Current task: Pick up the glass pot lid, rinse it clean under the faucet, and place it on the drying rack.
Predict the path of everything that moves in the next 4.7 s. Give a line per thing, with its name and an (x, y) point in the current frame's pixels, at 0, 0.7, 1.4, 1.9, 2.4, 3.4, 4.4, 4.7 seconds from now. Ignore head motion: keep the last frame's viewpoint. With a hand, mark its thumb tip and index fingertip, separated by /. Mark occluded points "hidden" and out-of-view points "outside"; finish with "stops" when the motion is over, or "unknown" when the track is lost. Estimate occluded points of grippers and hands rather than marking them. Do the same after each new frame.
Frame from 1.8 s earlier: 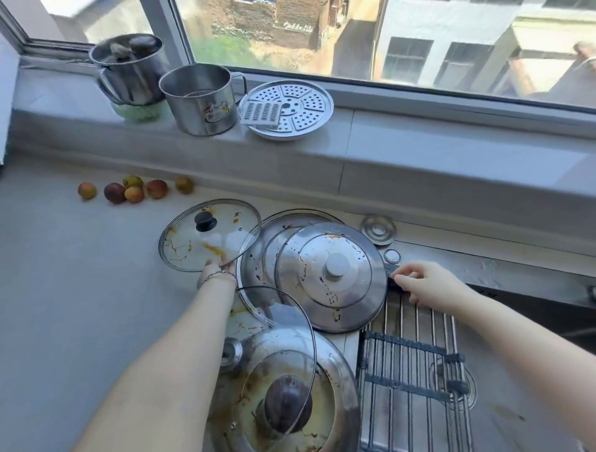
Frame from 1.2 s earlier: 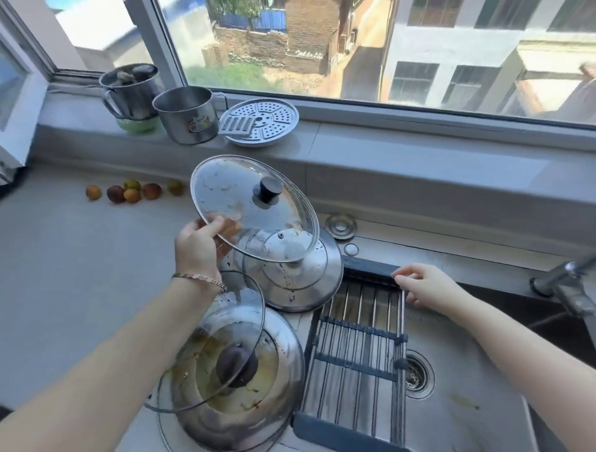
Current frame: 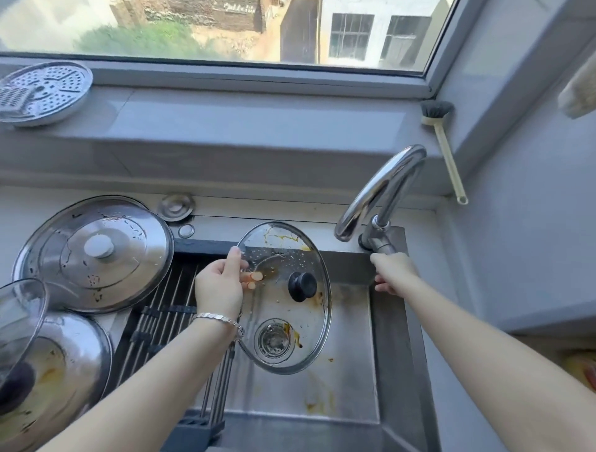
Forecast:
small glass lid with black knob: (283, 296) (300, 298) (301, 323) (302, 337) (305, 341) (296, 309) (252, 304) (259, 305)
left hand: (234, 245)/(248, 264) (249, 248)/(263, 265) (260, 264)/(272, 292) (249, 273)/(258, 310) (251, 289)/(262, 325) (225, 262)/(248, 284) (181, 286)/(212, 304) (177, 282)/(210, 300)
right hand: (374, 260)/(375, 267) (382, 271)/(381, 274) (283, 263)/(299, 242) (261, 278)/(280, 241) (274, 257)/(311, 247) (246, 292)/(248, 260) (293, 303)/(313, 277) (257, 335)/(280, 281)

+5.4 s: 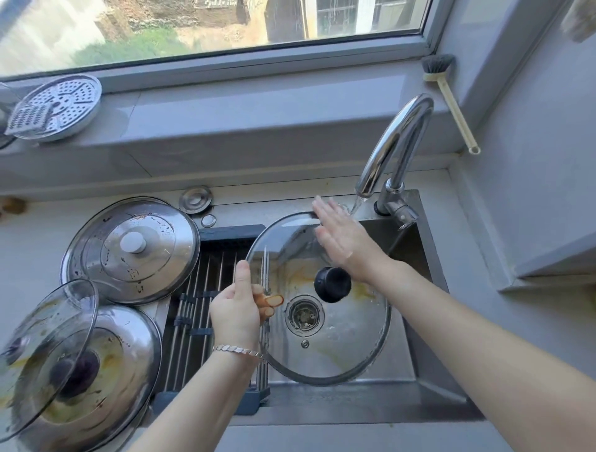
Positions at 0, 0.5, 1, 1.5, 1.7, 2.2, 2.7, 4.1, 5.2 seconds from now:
small glass lid with black knob: (319, 297) (268, 279) (331, 311) (386, 319) (346, 293) (334, 285) (334, 290) (313, 262) (295, 279)
left hand: (240, 258)/(258, 288) (193, 261)/(219, 280) (277, 283)/(291, 293) (360, 333)/(352, 273) (333, 286)/(328, 265) (274, 270)/(282, 255) (269, 268)/(281, 257) (252, 243)/(269, 234) (258, 252)/(265, 242)
right hand: (317, 226)/(313, 201) (353, 300)/(357, 271) (347, 349)/(320, 293) (362, 288)/(352, 287) (333, 252)/(324, 239) (300, 287)/(297, 242) (303, 293)/(302, 244) (302, 301)/(283, 281) (281, 284)/(305, 261)

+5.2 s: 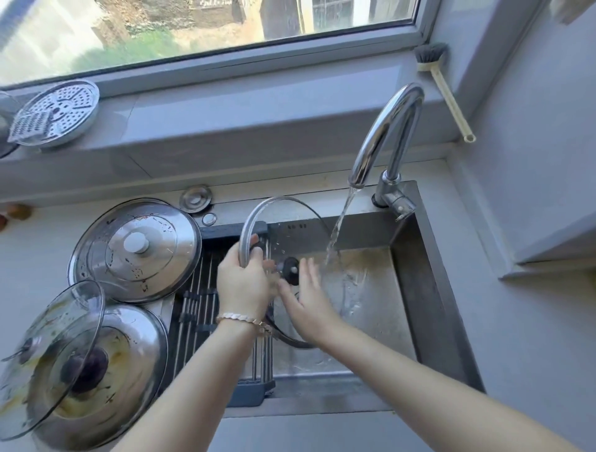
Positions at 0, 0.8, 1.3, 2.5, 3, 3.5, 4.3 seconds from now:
small glass lid with black knob: (292, 271) (330, 281) (308, 278) (335, 299) (324, 291) (317, 286) (317, 282)
left hand: (256, 246)/(262, 236) (279, 254)/(288, 256) (264, 248)/(271, 255) (344, 356)/(336, 299) (276, 271)/(302, 280) (267, 310)/(289, 313) (299, 245)/(295, 263)
right hand: (280, 277)/(304, 254) (284, 245)/(294, 214) (374, 261)/(378, 252) (381, 279)/(375, 294) (376, 259)/(375, 269) (338, 243)/(337, 234) (387, 220)/(382, 222)

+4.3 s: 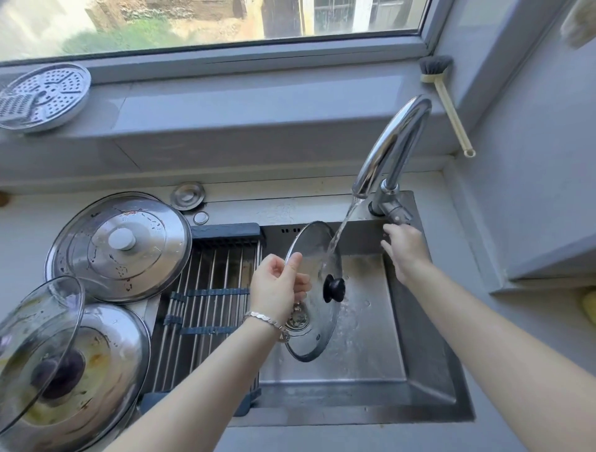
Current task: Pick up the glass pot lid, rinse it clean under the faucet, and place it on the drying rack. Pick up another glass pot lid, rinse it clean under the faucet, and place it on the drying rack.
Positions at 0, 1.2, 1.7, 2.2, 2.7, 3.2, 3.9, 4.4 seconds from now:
small glass lid with black knob: (313, 291) (338, 318) (314, 335) (250, 295) (232, 291) (226, 293) stops
large glass lid with metal fitting: (26, 352) (26, 352) (26, 352) (26, 352) (26, 352) (26, 352) (18, 360) outside
left hand: (297, 252)/(291, 270) (266, 327)/(274, 324) (231, 340)/(237, 332) (155, 325)/(165, 322) (150, 313)/(157, 311) (160, 310)/(167, 309) (73, 337)/(58, 307) outside
right hand: (385, 230)/(380, 231) (347, 287)/(355, 299) (319, 309)/(334, 319) (212, 287)/(225, 280) (200, 282)/(212, 278) (194, 295)/(213, 280) (147, 307)/(155, 305) (92, 312)/(96, 316)

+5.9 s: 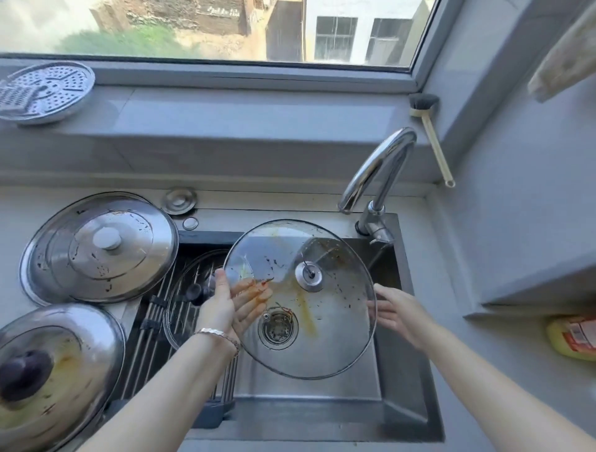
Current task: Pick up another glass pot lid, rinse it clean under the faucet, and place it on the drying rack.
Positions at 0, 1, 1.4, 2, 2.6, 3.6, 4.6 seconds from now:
large glass lid with metal fitting: (300, 298) (302, 286) (309, 285) (321, 304) (316, 310) (295, 310) (289, 282)
left hand: (222, 268)/(255, 284) (245, 238)/(272, 259) (254, 237)/(280, 258) (262, 247)/(290, 270) (263, 253)/(287, 282) (231, 274)/(262, 291) (213, 262)/(249, 274)
right hand: (370, 287)/(368, 291) (380, 249)/(372, 262) (371, 244)/(372, 262) (285, 274)/(284, 238) (288, 253)/(300, 226) (321, 297)/(318, 275) (317, 303)/(324, 265)

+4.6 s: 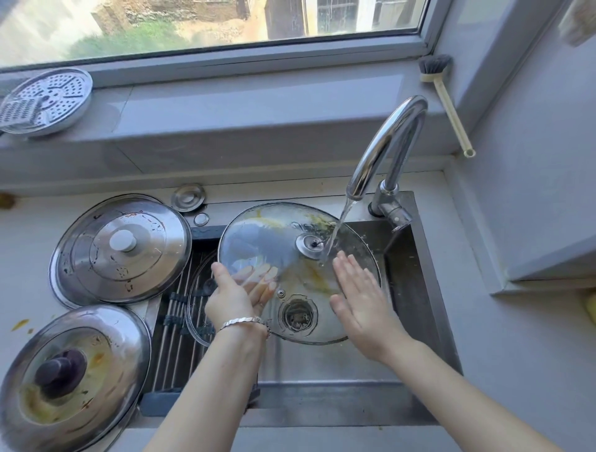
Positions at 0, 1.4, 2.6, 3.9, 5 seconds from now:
large glass lid with metal fitting: (300, 273) (330, 300) (341, 288) (347, 299) (307, 270)
left hand: (220, 258)/(257, 268) (275, 272)/(291, 292) (299, 262)/(297, 239) (264, 267)/(275, 252) (235, 253)/(251, 239)
right hand: (329, 293)/(334, 253) (305, 351)/(300, 285) (314, 245)/(338, 219) (302, 243)/(319, 210) (257, 327)/(247, 282)

